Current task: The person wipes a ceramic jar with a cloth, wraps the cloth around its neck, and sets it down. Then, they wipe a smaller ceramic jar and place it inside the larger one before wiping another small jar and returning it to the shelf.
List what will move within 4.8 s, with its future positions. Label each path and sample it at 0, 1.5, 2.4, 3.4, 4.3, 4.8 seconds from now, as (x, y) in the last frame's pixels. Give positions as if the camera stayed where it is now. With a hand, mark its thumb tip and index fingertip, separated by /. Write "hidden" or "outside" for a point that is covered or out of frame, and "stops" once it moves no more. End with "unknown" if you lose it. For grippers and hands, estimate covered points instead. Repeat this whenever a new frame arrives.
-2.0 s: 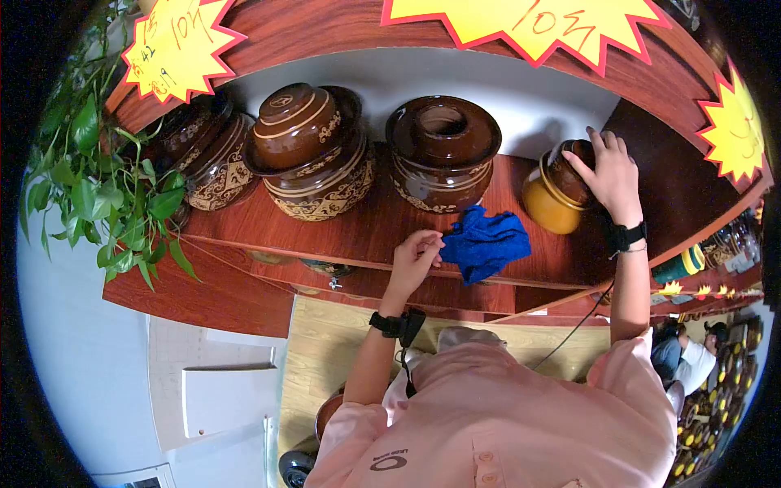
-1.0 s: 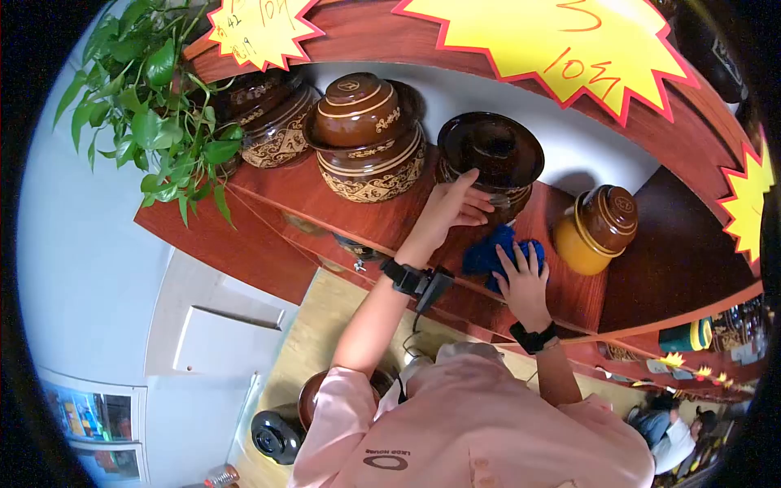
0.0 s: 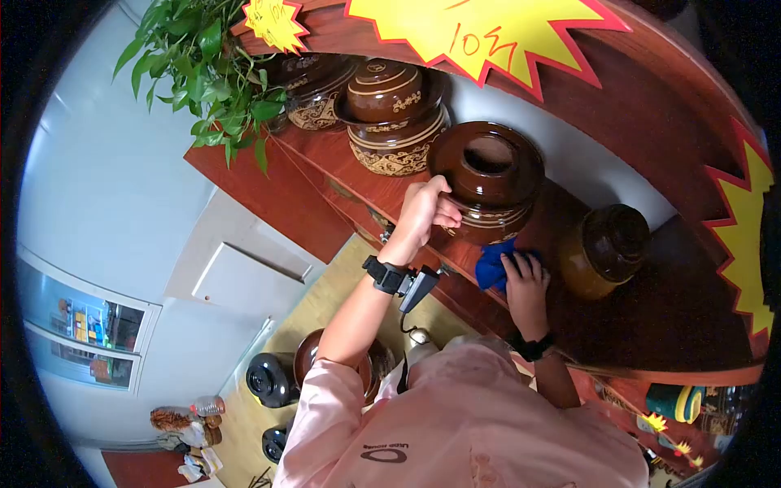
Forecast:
blue cloth: (499, 265) (434, 172) (456, 146) (420, 161) (478, 197) (478, 193)
open brown ceramic jar with wide rim: (486, 182) (462, 198) (459, 196) (472, 183) (462, 187) (462, 188)
left hand: (444, 181)/(449, 196) (413, 184)/(415, 147) (418, 187)/(418, 149) (424, 177)/(418, 143) (421, 170)/(408, 139) (424, 170)/(410, 138)
right hand: (508, 276)/(506, 255) (452, 196)/(448, 165) (471, 168)/(478, 153) (397, 211)/(407, 174) (481, 206)/(486, 190) (478, 215)/(502, 165)

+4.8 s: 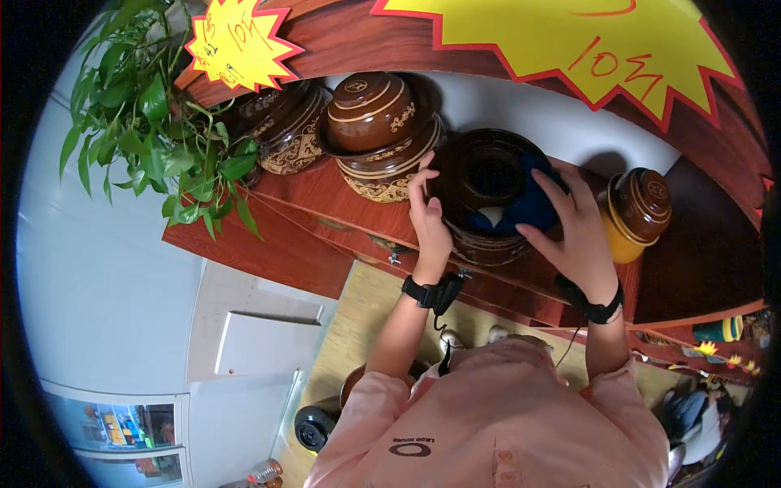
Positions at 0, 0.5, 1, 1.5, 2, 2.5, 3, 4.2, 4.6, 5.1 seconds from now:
blue cloth: (527, 205) (470, 211) (458, 203) (512, 212) (520, 207) (525, 166) (524, 159) (440, 178) (456, 201) (446, 192)
right hand: (526, 226)/(541, 167) (481, 238)/(489, 215) (473, 235)/(462, 208) (549, 212)/(533, 199) (503, 256)/(511, 226) (545, 191)/(542, 183) (541, 169)/(543, 145) (439, 200)/(436, 170) (478, 238)/(460, 211) (460, 235)/(441, 196)

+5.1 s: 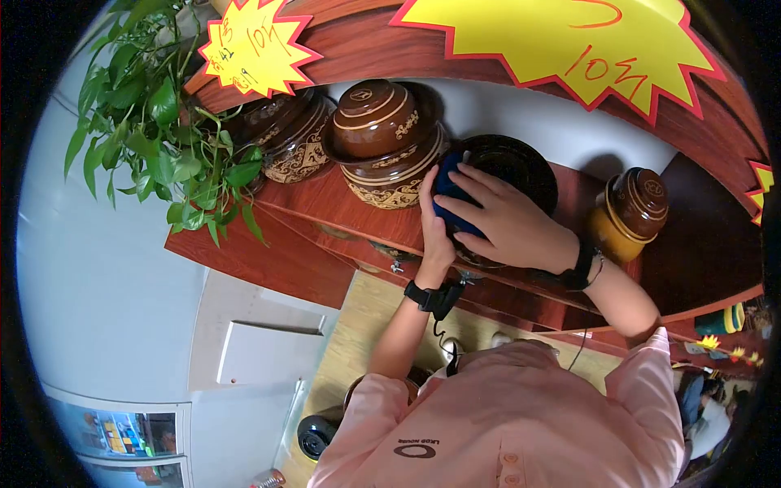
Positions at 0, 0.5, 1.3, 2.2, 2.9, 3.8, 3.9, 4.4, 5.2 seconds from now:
blue cloth: (451, 195) (458, 212) (567, 206) (536, 308) (521, 289) (526, 243) (525, 241) (521, 240) (508, 262)
open brown ceramic jar with wide rim: (498, 193) (498, 185) (503, 211) (512, 215) (512, 215) (503, 205) (502, 204) (494, 201) (494, 201)
left hand: (439, 199)/(438, 167) (443, 201)/(435, 172) (498, 250)/(496, 240) (505, 292)/(501, 294) (453, 296)/(457, 288) (495, 250)/(453, 233) (495, 249)/(452, 233) (490, 255)/(449, 239) (472, 276)/(460, 272)
right hand: (465, 237)/(447, 199) (470, 239)/(463, 213) (582, 216)/(580, 188) (555, 324)/(546, 284) (549, 290)/(553, 263) (547, 224)/(553, 186) (542, 224)/(552, 186) (540, 234)/(546, 198) (529, 262)/(535, 247)

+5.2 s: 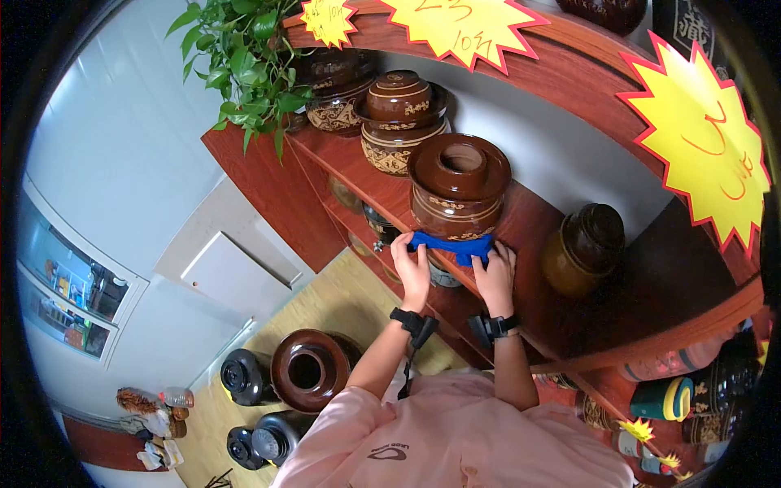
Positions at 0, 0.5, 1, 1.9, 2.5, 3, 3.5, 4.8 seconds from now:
blue cloth: (456, 246) (445, 249) (432, 215) (446, 247) (430, 204) (450, 199) (451, 234) (483, 263)
left hand: (422, 244)/(412, 235) (406, 231)/(398, 220) (399, 182)/(396, 171) (408, 213)/(406, 204) (379, 177)/(374, 167) (400, 187)/(390, 181) (398, 209)/(392, 203) (454, 208)/(441, 197)
right hand: (475, 255)/(488, 248) (468, 260)/(479, 246) (464, 239)/(449, 221) (476, 264)/(468, 252) (491, 242)/(482, 218) (502, 224)/(510, 213) (499, 242)/(504, 229) (509, 236)/(500, 219)

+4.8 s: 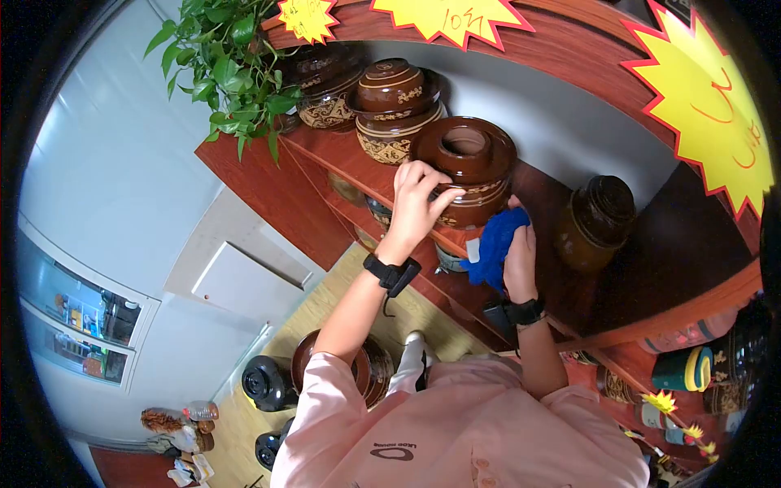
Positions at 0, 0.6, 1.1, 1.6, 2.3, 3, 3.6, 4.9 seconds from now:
blue cloth: (494, 246) (497, 263) (475, 260) (474, 207) (467, 198) (466, 201) (464, 230) (470, 201)
left hand: (460, 193)/(445, 183) (439, 186)/(429, 165) (484, 292)/(479, 263) (431, 220)/(425, 195) (425, 197)/(420, 180) (419, 199)/(417, 194) (421, 223)/(420, 219) (411, 176)/(411, 172)
right hand: (518, 216)/(508, 200) (517, 239)/(509, 220) (491, 248)/(477, 228) (536, 207)/(530, 197) (528, 190)/(520, 180) (520, 206)/(515, 195) (517, 222)/(511, 212) (515, 203)/(516, 196)

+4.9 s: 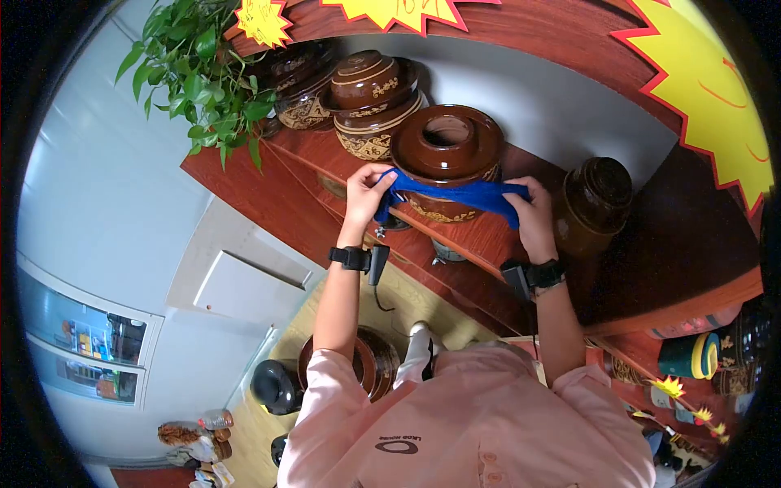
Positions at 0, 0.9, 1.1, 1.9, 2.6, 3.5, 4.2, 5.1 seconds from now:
blue cloth: (456, 194) (456, 224) (456, 204) (464, 196) (463, 187) (441, 186) (445, 183) (450, 191)
left hand: (392, 173)/(392, 168) (382, 198)/(394, 194) (375, 153)/(395, 176) (429, 161)/(438, 181) (400, 172)/(399, 166) (371, 162)/(369, 160) (380, 170)/(378, 166) (400, 186)/(399, 184)
right hand: (505, 193)/(505, 185) (507, 211)/(506, 189) (508, 183)/(512, 157) (510, 130)/(501, 121) (525, 165)/(521, 153) (511, 179)/(508, 166) (517, 183)/(514, 169) (495, 210)/(506, 200)

